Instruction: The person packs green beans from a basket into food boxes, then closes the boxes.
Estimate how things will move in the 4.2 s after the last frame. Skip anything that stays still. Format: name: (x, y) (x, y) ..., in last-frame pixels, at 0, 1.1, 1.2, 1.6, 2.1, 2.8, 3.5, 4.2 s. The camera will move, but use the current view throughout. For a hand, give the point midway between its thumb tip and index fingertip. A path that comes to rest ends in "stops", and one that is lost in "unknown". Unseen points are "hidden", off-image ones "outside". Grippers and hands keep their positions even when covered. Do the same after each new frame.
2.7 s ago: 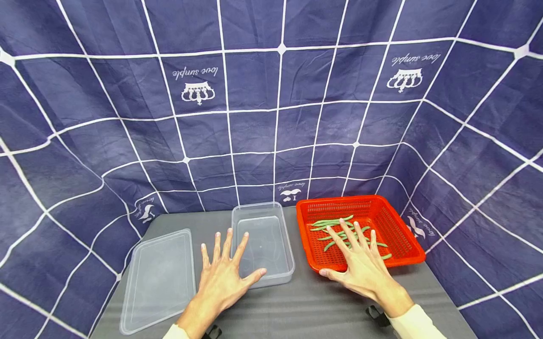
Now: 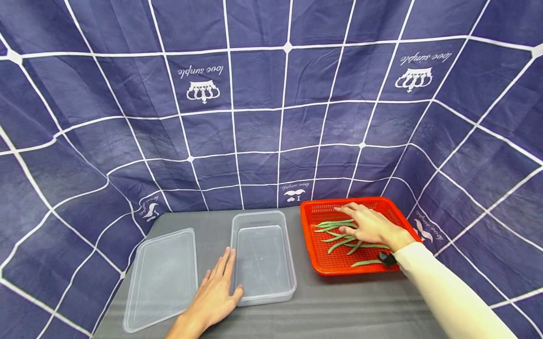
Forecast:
green bean: (334, 239) (335, 239) (334, 238) (334, 238) (331, 230) (316, 216) (274, 216) (256, 219)
right hand: (335, 221) (337, 241) (338, 241) (339, 239) (339, 231) (316, 219) (274, 219) (252, 222)

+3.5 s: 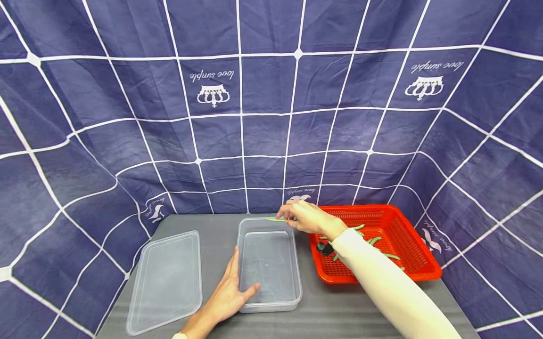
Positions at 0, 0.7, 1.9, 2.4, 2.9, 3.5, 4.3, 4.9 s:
green bean: (281, 220) (262, 224) (268, 238) stops
right hand: (280, 223) (257, 226) (262, 227) (282, 221) (315, 222) (342, 236) (366, 254) (366, 254)

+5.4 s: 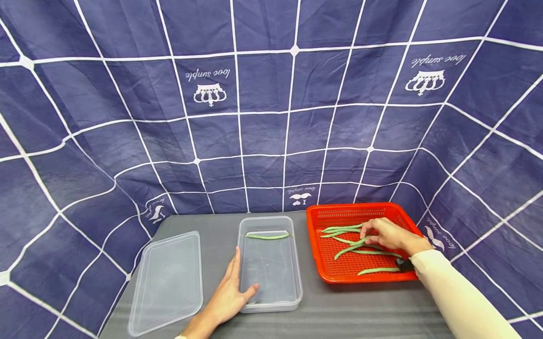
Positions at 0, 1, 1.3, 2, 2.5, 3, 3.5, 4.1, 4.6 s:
green bean: (361, 242) (343, 219) (336, 218) (307, 217) (289, 217) (277, 221) (267, 224) (261, 229) (261, 231)
right hand: (363, 245) (343, 224) (335, 222) (307, 220) (290, 221) (276, 224) (264, 227) (259, 232) (260, 232)

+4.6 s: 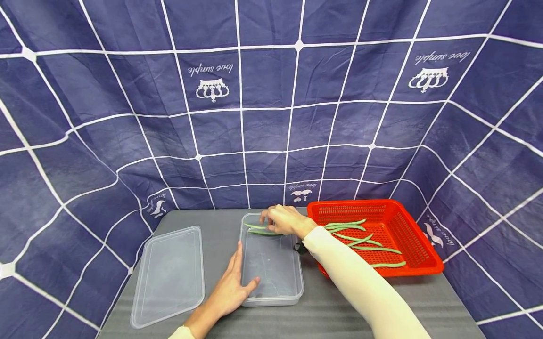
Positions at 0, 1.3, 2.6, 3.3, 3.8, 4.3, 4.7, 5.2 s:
green bean: (263, 227) (269, 241) stops
green bean: (358, 241) (358, 241) (358, 241) (352, 242) (351, 242) (350, 241) (349, 236) (349, 233)
right hand: (261, 228) (296, 217) (346, 234) (356, 246) (358, 243) (358, 238) (357, 235) (357, 234)

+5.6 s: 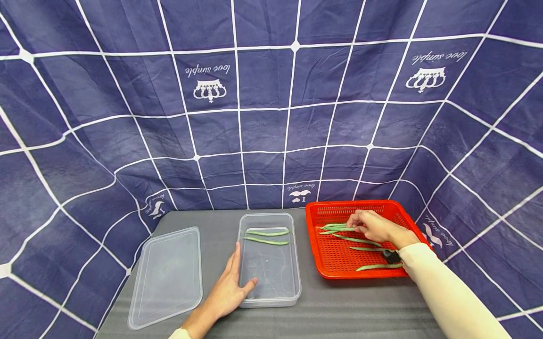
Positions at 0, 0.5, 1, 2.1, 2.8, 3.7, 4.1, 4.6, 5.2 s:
green bean: (343, 229) (340, 225) (333, 224) (311, 222) (293, 222) (269, 228) (264, 231) (262, 233) (267, 245)
right hand: (352, 232) (346, 229) (339, 228) (319, 227) (300, 227) (275, 233) (268, 235) (265, 239) (270, 240)

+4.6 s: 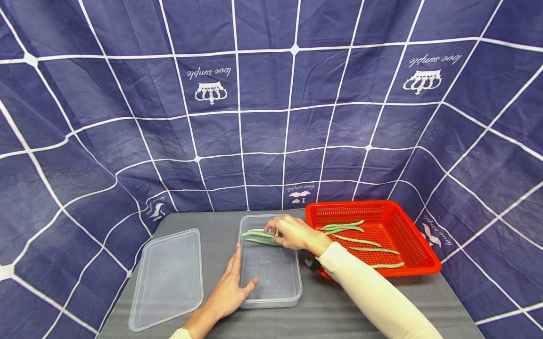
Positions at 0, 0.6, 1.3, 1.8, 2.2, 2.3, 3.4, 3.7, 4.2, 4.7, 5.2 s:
green bean: (262, 234) (267, 245) stops
green bean: (353, 240) (353, 240) (353, 240) (353, 240) (353, 240) (353, 240) (350, 239) (350, 240) (349, 239) (347, 233) (339, 227)
right hand: (266, 239) (271, 240) (286, 229) (306, 225) (323, 225) (326, 226) (352, 245) (355, 243) (356, 242) (352, 236) (345, 231)

